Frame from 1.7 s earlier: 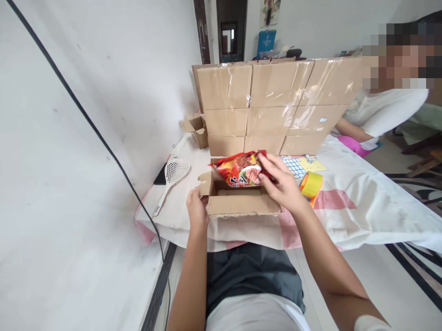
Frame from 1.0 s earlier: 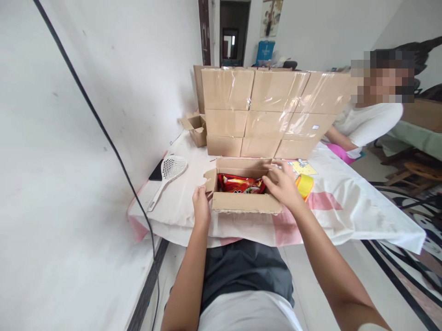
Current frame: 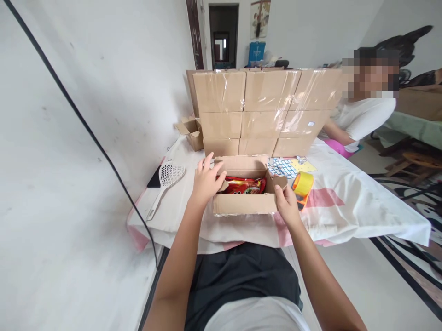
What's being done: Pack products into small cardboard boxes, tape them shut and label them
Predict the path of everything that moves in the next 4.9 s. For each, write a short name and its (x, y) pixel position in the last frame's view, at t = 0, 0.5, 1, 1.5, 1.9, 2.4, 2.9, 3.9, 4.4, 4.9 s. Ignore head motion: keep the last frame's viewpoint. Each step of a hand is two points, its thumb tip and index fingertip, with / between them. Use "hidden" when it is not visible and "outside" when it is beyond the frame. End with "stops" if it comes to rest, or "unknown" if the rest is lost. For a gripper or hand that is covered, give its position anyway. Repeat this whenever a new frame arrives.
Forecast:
small oblong cardboard box: (245, 190) (244, 196) (246, 198) (244, 192) (246, 194) (245, 191) (247, 192) (245, 183) (238, 178) (234, 179)
strip of used yellowish tape: hidden hidden hidden (246, 193) (251, 192) (256, 190) (254, 192) (245, 189) (235, 189) (224, 189)
left hand: (225, 174)/(225, 165) (216, 182)/(210, 167) (215, 189)/(226, 189) (225, 201)/(222, 190) (221, 197)/(226, 188) (247, 201)/(248, 189) (248, 201)/(248, 185) (240, 185)/(237, 180) (223, 183)/(226, 187) (229, 188)/(228, 204)
right hand: (277, 185)/(271, 180) (265, 185)/(259, 176) (257, 174)/(253, 174) (266, 178)/(267, 162) (275, 179)/(270, 181) (274, 182)/(269, 184) (277, 184)/(271, 186) (259, 184)/(254, 175) (247, 176)/(243, 174) (231, 190)/(240, 190)

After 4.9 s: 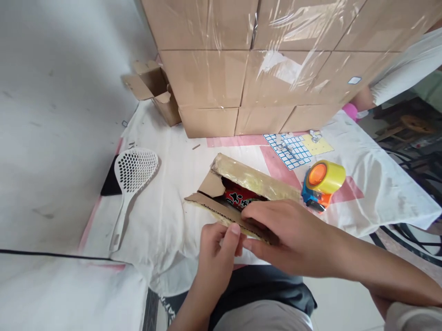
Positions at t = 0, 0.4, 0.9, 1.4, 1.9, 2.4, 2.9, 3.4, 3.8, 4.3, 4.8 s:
small oblong cardboard box: (243, 202) (242, 196) (240, 194) (244, 198) (248, 202) (249, 200) (261, 200) (258, 212) (263, 224) (265, 232) (258, 228)
strip of used yellowish tape: (228, 223) (227, 215) (228, 211) (234, 213) (241, 224) (245, 220) (254, 220) (261, 231) (260, 249) (264, 252) (261, 250)
left hand: (236, 221)/(237, 247) (240, 220)/(238, 252) (240, 216)/(233, 242) (246, 217)/(245, 246) (255, 229)/(262, 254) (257, 222)/(255, 250) (270, 228)/(269, 259) (284, 240)/(288, 259) (296, 255)/(299, 281) (318, 258)/(309, 275) (299, 245)/(297, 268)
right hand: (245, 238)/(261, 235) (244, 224)/(265, 229) (245, 216)/(262, 226) (253, 217)/(272, 226) (258, 229)/(278, 237) (259, 221)/(285, 227) (286, 233)/(296, 244) (296, 241)/(312, 254) (304, 260)/(315, 263) (320, 244)/(313, 243) (318, 243)/(319, 234)

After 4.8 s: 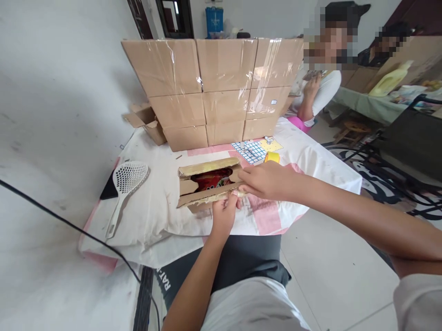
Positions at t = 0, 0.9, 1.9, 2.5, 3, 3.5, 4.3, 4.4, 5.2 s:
small oblong cardboard box: (209, 185) (208, 184) (204, 186) (206, 190) (204, 189) (200, 186) (199, 187) (197, 189) (198, 192)
strip of used yellowish tape: (213, 199) (214, 190) (203, 190) (190, 190) (197, 189) (183, 191) (194, 191) (191, 193) (203, 203)
left hand: (235, 191)/(238, 208) (239, 191)/(236, 197) (222, 191)/(225, 198) (197, 186)/(206, 200) (201, 188)/(204, 201) (189, 189)/(199, 203) (189, 189)/(196, 207) (187, 190)/(195, 209) (189, 196)/(194, 219)
right hand: (244, 186)/(248, 184) (247, 179)/(249, 185) (219, 191)/(222, 188) (204, 191)/(210, 197) (206, 188)/(211, 193) (196, 194)/(201, 196) (191, 187)/(203, 191) (192, 190)/(202, 191) (185, 200)/(198, 208)

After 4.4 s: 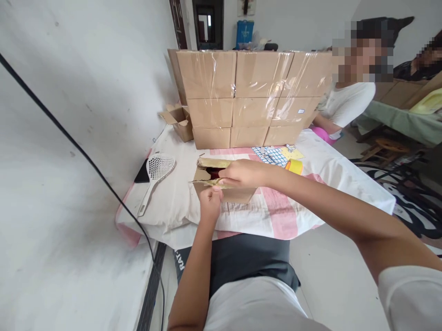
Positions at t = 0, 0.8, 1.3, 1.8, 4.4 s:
red noodle packet: (215, 174) (215, 174) (228, 187) (237, 172) hidden
small oblong cardboard box: (224, 183) (228, 185) (235, 183) (241, 165) (254, 160)
strip of used yellowish tape: (218, 186) (230, 195) (238, 205) (245, 181) (237, 168)
left hand: (216, 182)/(219, 201) (219, 187)/(219, 208) (222, 190)/(220, 213) (236, 169)/(224, 181) (237, 151)/(229, 171)
right hand: (221, 182)/(229, 185) (218, 189)/(226, 199) (228, 186)/(242, 189) (230, 167)/(245, 170) (241, 151)/(240, 155)

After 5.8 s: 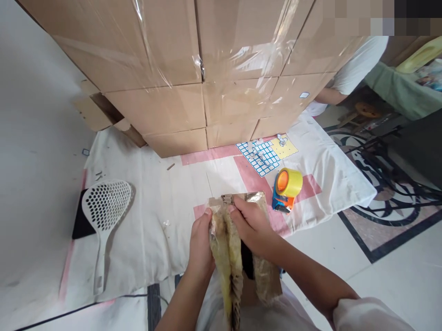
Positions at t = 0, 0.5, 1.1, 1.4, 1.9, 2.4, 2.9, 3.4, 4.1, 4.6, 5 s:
small oblong cardboard box: (242, 248) (240, 251) (241, 246) (238, 243) (237, 242) (238, 241) (239, 235) (240, 222) (226, 183) stops
strip of used yellowish tape: (220, 253) (214, 248) (213, 251) (203, 252) (223, 245) (185, 274) (162, 284) (92, 283) (145, 287) (171, 315) (193, 293)
left hand: (213, 207)/(219, 219) (199, 207)/(213, 223) (183, 216)/(196, 231) (173, 219)/(184, 231) (176, 271)/(184, 202) (215, 256)/(207, 256) (185, 268)/(173, 271) (135, 265)/(117, 274) (160, 320)/(119, 274) (161, 317)/(166, 305) (178, 296)/(182, 292)
right hand: (229, 206)/(238, 220) (231, 209)/(236, 216) (227, 223)/(224, 211) (225, 221)/(223, 209) (231, 219)/(227, 205) (226, 247)/(225, 215) (230, 239)/(228, 211) (226, 225)/(223, 193) (153, 330)/(137, 279) (175, 310)/(178, 313) (186, 281)/(187, 283)

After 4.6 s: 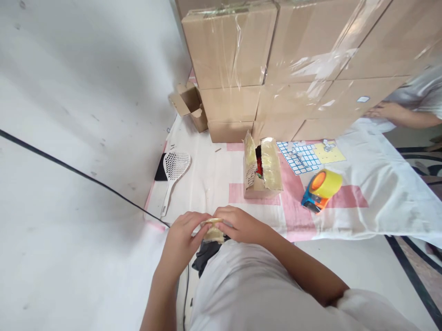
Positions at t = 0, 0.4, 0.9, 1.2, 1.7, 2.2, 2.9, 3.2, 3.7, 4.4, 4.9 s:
strip of used yellowish tape: (213, 227) (226, 227) (227, 229) (231, 229) (234, 213) (230, 217) (222, 216) (212, 229) (203, 254) (203, 264) hidden
left hand: (208, 225)/(211, 220) (217, 221)/(218, 224) (223, 219)/(230, 228) (227, 218)/(222, 228) (227, 221)/(233, 212) (224, 219)/(230, 215) (217, 223)/(221, 217) (214, 232)/(215, 239) (197, 253)/(208, 267) (195, 261)/(208, 255) unknown
right hand: (216, 225)/(217, 229) (222, 218)/(222, 221) (228, 223)/(226, 227) (229, 220)/(228, 220) (230, 216)/(233, 206) (228, 208)/(229, 209) (220, 213)/(223, 218) (210, 227)/(218, 231) (196, 246)/(208, 257) (193, 263)/(208, 273) (197, 259)/(200, 275)

